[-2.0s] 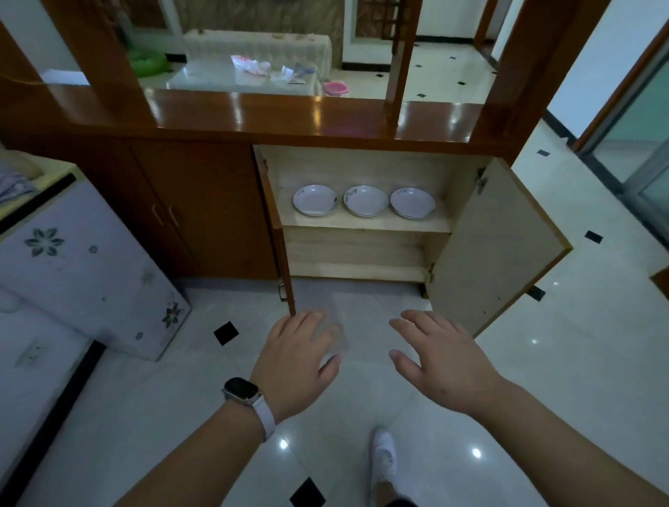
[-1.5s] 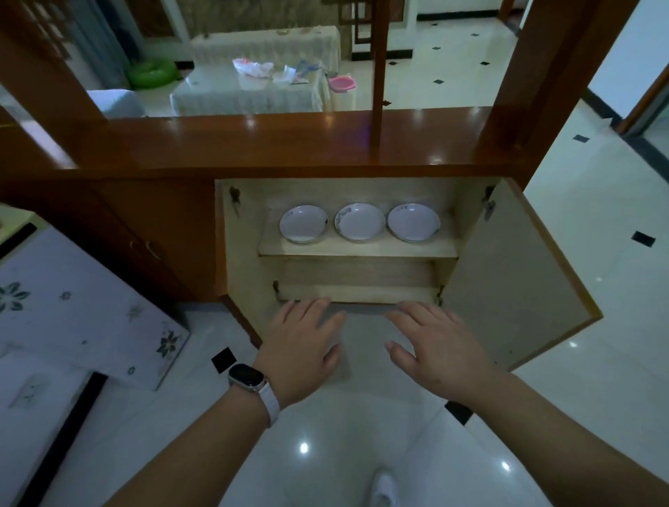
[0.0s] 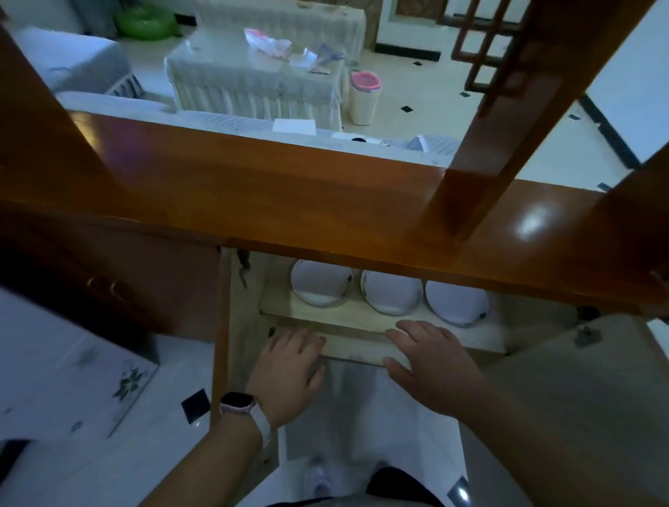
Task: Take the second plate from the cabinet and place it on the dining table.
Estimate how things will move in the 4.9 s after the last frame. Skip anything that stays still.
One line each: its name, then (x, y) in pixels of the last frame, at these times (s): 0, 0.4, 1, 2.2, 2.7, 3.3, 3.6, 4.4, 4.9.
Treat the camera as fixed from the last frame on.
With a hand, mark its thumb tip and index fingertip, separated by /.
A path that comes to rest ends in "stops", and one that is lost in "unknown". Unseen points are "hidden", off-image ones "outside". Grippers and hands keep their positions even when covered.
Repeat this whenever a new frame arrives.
white plate with cartoon print: (321, 281) (321, 281) (321, 281) (318, 284) (322, 309) (361, 350) (418, 366) outside outside
left hand: (319, 371)/(319, 347) (304, 350)/(303, 329) (310, 322)/(302, 315) (300, 304)/(300, 298) (305, 335)/(298, 329) (331, 380)/(325, 352) (379, 398)/(375, 362) outside outside
right hand: (386, 355)/(385, 331) (367, 346)/(369, 333) (340, 322)/(347, 311) (339, 304)/(335, 290) (349, 329)/(350, 316) (398, 370)/(394, 350) (461, 395)/(455, 373) outside outside

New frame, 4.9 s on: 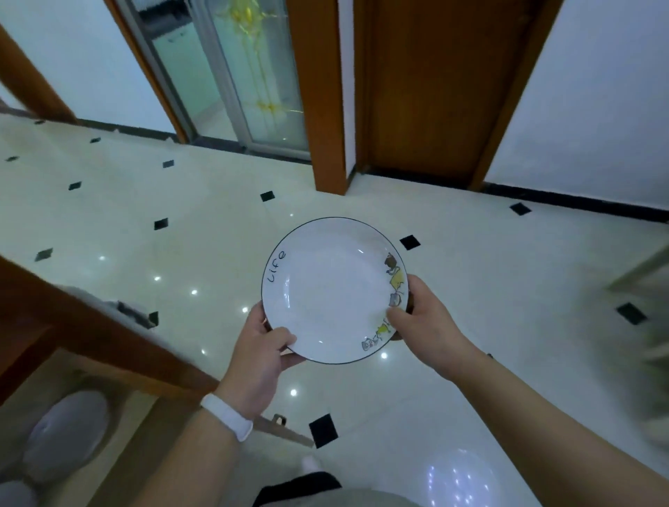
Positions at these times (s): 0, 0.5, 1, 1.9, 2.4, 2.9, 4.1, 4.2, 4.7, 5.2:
white plate with cartoon print: (334, 291) (479, 235) outside outside outside outside hidden hidden outside outside
left hand: (293, 338)/(293, 299) (423, 254)/(439, 230) (582, 232)/(620, 215) outside outside outside unknown
right hand: (393, 313)/(383, 290) (524, 279)/(523, 261) outside outside outside unknown

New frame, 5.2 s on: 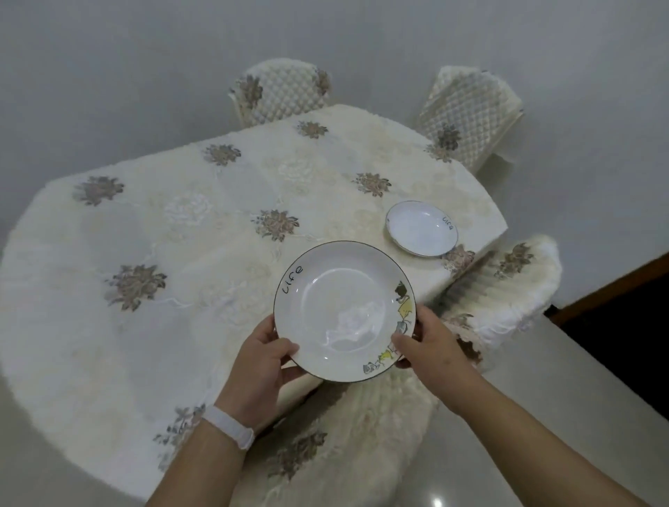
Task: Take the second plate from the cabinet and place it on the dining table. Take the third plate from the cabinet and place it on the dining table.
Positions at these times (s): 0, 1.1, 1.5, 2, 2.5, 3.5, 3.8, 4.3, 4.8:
white plate with cartoon print: (345, 310) (267, 325) (270, 326) (260, 323) (260, 323) (260, 323) hidden hidden hidden
left hand: (295, 351)/(302, 314) (249, 361)/(238, 335) (251, 362)/(237, 333) (246, 371)/(233, 361) (263, 406)/(230, 394) unknown
right hand: (395, 335)/(388, 313) (305, 316)/(297, 303) (309, 315)/(301, 305) (319, 305)/(312, 293) (313, 330)/(304, 319) unknown

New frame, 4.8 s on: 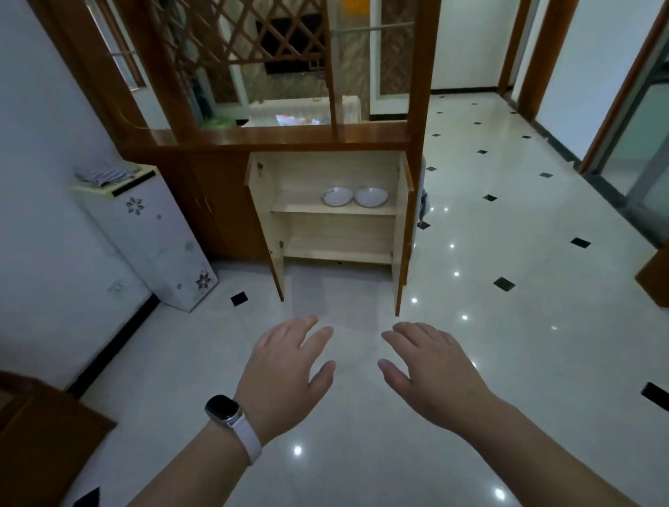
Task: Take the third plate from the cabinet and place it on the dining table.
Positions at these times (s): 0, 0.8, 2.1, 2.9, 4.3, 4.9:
left hand: (329, 364)/(325, 335) (251, 246)/(255, 236) (297, 177)/(297, 171) (299, 163)/(301, 162) (320, 197)/(318, 198) (324, 199)/(324, 199)
right hand: (384, 361)/(388, 342) (294, 236)/(304, 231) (320, 170)/(326, 173) (318, 155)/(325, 160) (338, 201)/(342, 205) (340, 203)/(341, 198)

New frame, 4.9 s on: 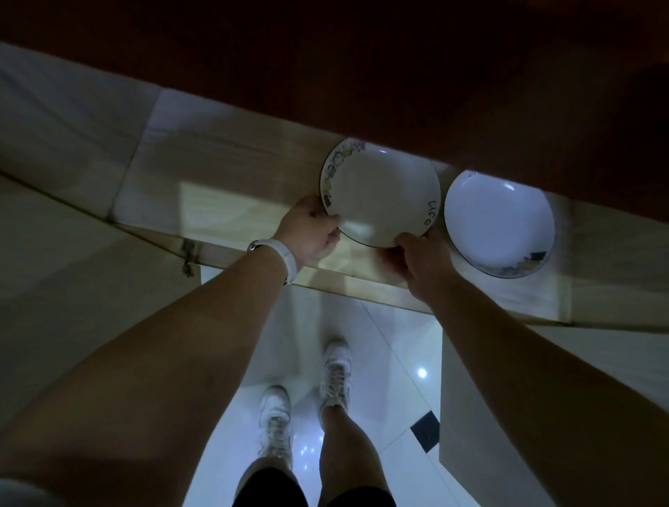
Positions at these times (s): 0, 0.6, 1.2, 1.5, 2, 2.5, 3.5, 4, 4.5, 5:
white plate with cartoon print: (380, 191) (382, 218) (479, 439) hidden hidden hidden hidden hidden hidden hidden
left hand: (337, 217)/(337, 211) (335, 258)/(329, 238) (338, 503)/(362, 411) unknown
right hand: (396, 244)/(400, 218) (418, 281)/(418, 239) outside/(574, 457) unknown

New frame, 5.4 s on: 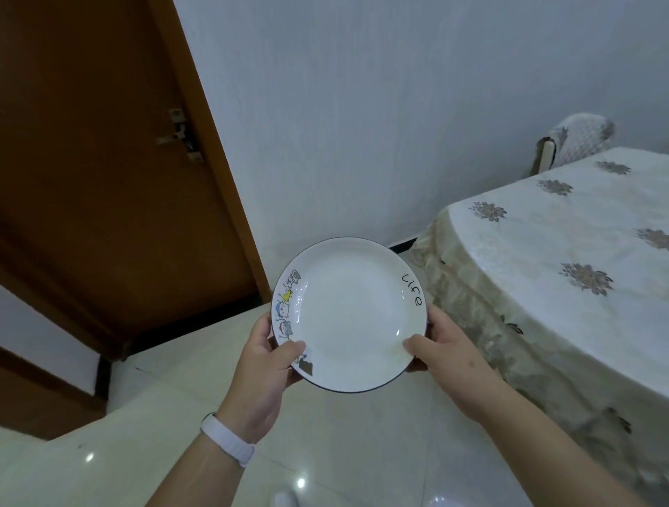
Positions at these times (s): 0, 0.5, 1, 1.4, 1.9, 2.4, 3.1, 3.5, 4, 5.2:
white plate with cartoon print: (349, 314) (290, 217) (308, 180) (347, 154) (405, 120) (436, 117) (461, 98) (497, 101) (559, 96) (629, 111)
left hand: (303, 344)/(300, 307) (259, 235)/(261, 212) (283, 192)/(287, 176) (323, 161)/(329, 149) (382, 127)/(389, 116) (415, 121)/(424, 111) (444, 100)/(453, 94) (479, 101)/(488, 96) (540, 95)/(550, 90) (622, 109)/(635, 106)
right hand: (409, 344)/(393, 315) (322, 234)/(321, 218) (330, 196)/(334, 183) (365, 169)/(367, 162) (421, 133)/(424, 123) (447, 130)/(451, 121) (466, 108)/(471, 101) (502, 112)/(509, 104) (561, 107)/(569, 101) (609, 117)/(622, 115)

